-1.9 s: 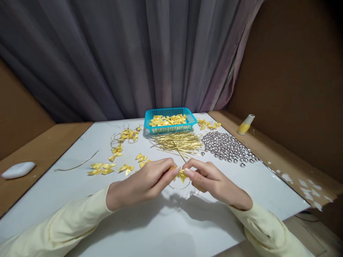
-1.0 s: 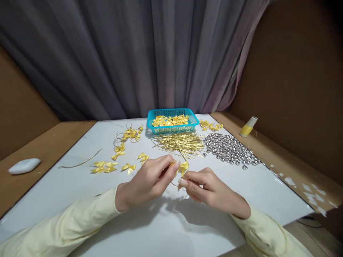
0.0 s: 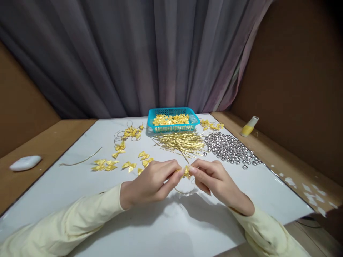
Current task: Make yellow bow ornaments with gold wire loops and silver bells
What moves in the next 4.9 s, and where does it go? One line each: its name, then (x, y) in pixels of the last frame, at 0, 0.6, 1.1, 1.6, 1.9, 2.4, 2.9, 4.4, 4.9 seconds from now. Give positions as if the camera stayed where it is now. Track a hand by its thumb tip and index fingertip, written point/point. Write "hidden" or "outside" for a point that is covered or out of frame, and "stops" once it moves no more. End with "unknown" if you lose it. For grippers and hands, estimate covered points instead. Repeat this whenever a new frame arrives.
yellow ribbon bow: (185, 173) (187, 175) (187, 170) (186, 167) (184, 164) (184, 158) (185, 156) (184, 157) (186, 164)
gold wire loop: (183, 192) (182, 192) (180, 190) (178, 188) (178, 183) (187, 176) (183, 172) (184, 173) (186, 179)
left hand: (181, 173)/(178, 183) (183, 173)/(179, 183) (182, 171)/(181, 179) (179, 168)/(180, 178) (177, 165)/(180, 173) (179, 160)/(178, 170) (181, 159)/(179, 169) (179, 158)/(179, 169) (182, 163)/(180, 173)
right hand: (189, 169)/(193, 181) (193, 174)/(198, 185) (192, 174)/(195, 186) (182, 182)/(181, 196) (188, 175)/(182, 168) (206, 171)/(199, 164) (189, 164)/(189, 161) (186, 164)/(186, 168) (191, 168)/(189, 169)

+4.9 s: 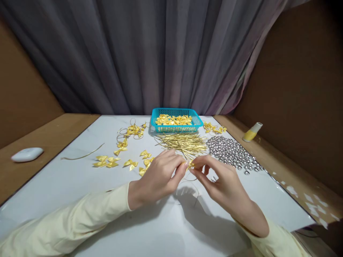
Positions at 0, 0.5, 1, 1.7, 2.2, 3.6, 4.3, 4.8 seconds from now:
yellow ribbon bow: (190, 165) (187, 171) (191, 172) (193, 173) (192, 174) stops
left hand: (186, 164)/(184, 174) (184, 170)/(181, 180) (186, 173)/(184, 182) (188, 173)/(185, 180) (189, 173)/(184, 181) (187, 171)/(184, 179) (188, 174)/(185, 181) (189, 175)/(186, 182)
right hand: (196, 169)/(194, 171) (196, 172)/(192, 177) (192, 172)/(194, 172) (194, 178)/(194, 182) (195, 174)/(195, 176) (196, 172)/(195, 175) (197, 176)/(196, 180) (195, 176)/(196, 181)

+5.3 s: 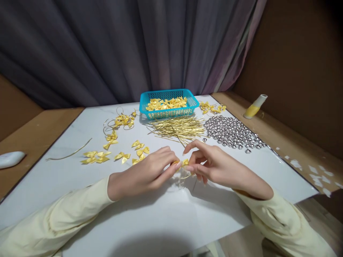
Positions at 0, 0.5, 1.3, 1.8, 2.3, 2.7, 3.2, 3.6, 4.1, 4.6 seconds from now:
yellow ribbon bow: (183, 163) (184, 166) (185, 164) (182, 168) (182, 160) (177, 162) (174, 165) (174, 164) (172, 164) (174, 168)
gold wire loop: (183, 178) (183, 182) (184, 180) (182, 179) (181, 177) (173, 179) (174, 175) (171, 175) (170, 176) (170, 180)
left hand: (179, 167)/(177, 174) (179, 169)/(176, 176) (179, 166)/(176, 175) (179, 166)/(175, 177) (176, 161)/(172, 171) (175, 163)/(170, 173) (176, 163)/(169, 174) (174, 158)/(165, 171) (172, 159)/(164, 171) (173, 164)/(166, 175)
right hand: (187, 167)/(185, 158) (183, 168)/(189, 173) (185, 170)/(188, 164) (193, 170)/(187, 173) (189, 176)/(186, 155) (181, 166)/(181, 157) (178, 166)/(173, 171) (181, 156)/(180, 160) (180, 173)/(182, 173) (190, 141)/(190, 148)

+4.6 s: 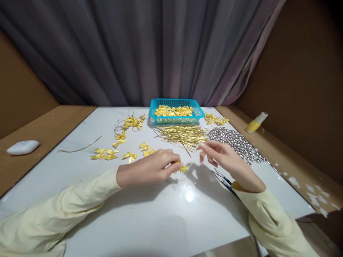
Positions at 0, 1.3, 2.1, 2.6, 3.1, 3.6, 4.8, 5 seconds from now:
yellow ribbon bow: (183, 168) (183, 161) (183, 163) (183, 165) (185, 165) (186, 164) (185, 166) (185, 168)
gold wire loop: (179, 179) (181, 170) (181, 172) (183, 173) (184, 175) (187, 176) (190, 178) (191, 177)
left hand: (182, 164)/(175, 175) (185, 159)/(180, 168) (185, 158)/(180, 169) (184, 160)/(177, 171) (184, 162)/(179, 172) stops
right hand: (200, 146)/(198, 152) (190, 163)/(188, 161) (190, 165)/(188, 166) (190, 166)/(185, 167) (193, 168)/(187, 169) (198, 174)/(187, 172) (194, 168)/(191, 171) (195, 168)/(192, 172)

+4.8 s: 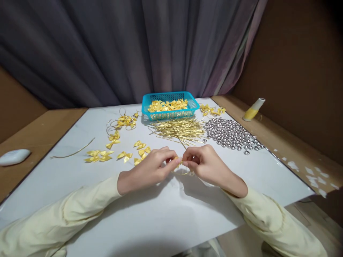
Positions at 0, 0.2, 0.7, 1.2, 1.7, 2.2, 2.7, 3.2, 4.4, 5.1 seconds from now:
yellow ribbon bow: (178, 162) (178, 165) (180, 165) (180, 164) (181, 163) (181, 163) (180, 163) (182, 160) (180, 165) (180, 175)
gold wire loop: (184, 174) (184, 174) (188, 172) (187, 170) (186, 173) (183, 171) (182, 174) (180, 169) (181, 178) (183, 185)
left hand: (181, 160)/(175, 170) (181, 159)/(175, 170) (182, 161)/(177, 170) (181, 163)/(175, 169) (180, 163)/(175, 170) (181, 161)/(176, 170) (181, 163)/(175, 171) (183, 159)/(177, 168) (180, 165)/(177, 172) (181, 172)/(180, 181)
right hand: (188, 163)/(185, 167) (188, 164)/(185, 167) (190, 163)/(187, 167) (189, 162)/(185, 165) (194, 163)/(191, 162) (188, 160)/(185, 161) (187, 158)/(186, 156) (187, 153)/(191, 159) (189, 168)/(185, 167) (190, 174)/(189, 183)

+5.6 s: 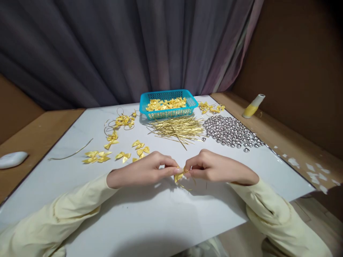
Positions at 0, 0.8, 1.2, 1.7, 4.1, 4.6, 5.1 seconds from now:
yellow ribbon bow: (180, 176) (181, 169) (159, 161) (150, 163) (144, 167) stops
gold wire loop: (187, 188) (184, 183) (185, 176) (197, 153) (158, 188) (158, 182) (158, 171)
left hand: (182, 171)/(179, 181) (180, 167)/(178, 176) (158, 163)/(157, 169) (150, 163)/(150, 171) (153, 191)/(157, 201) (153, 183)/(155, 195) (154, 172)/(156, 184)
right hand: (190, 174)/(190, 185) (195, 169)/(191, 177) (195, 161)/(194, 163) (221, 130)/(219, 133) unknown

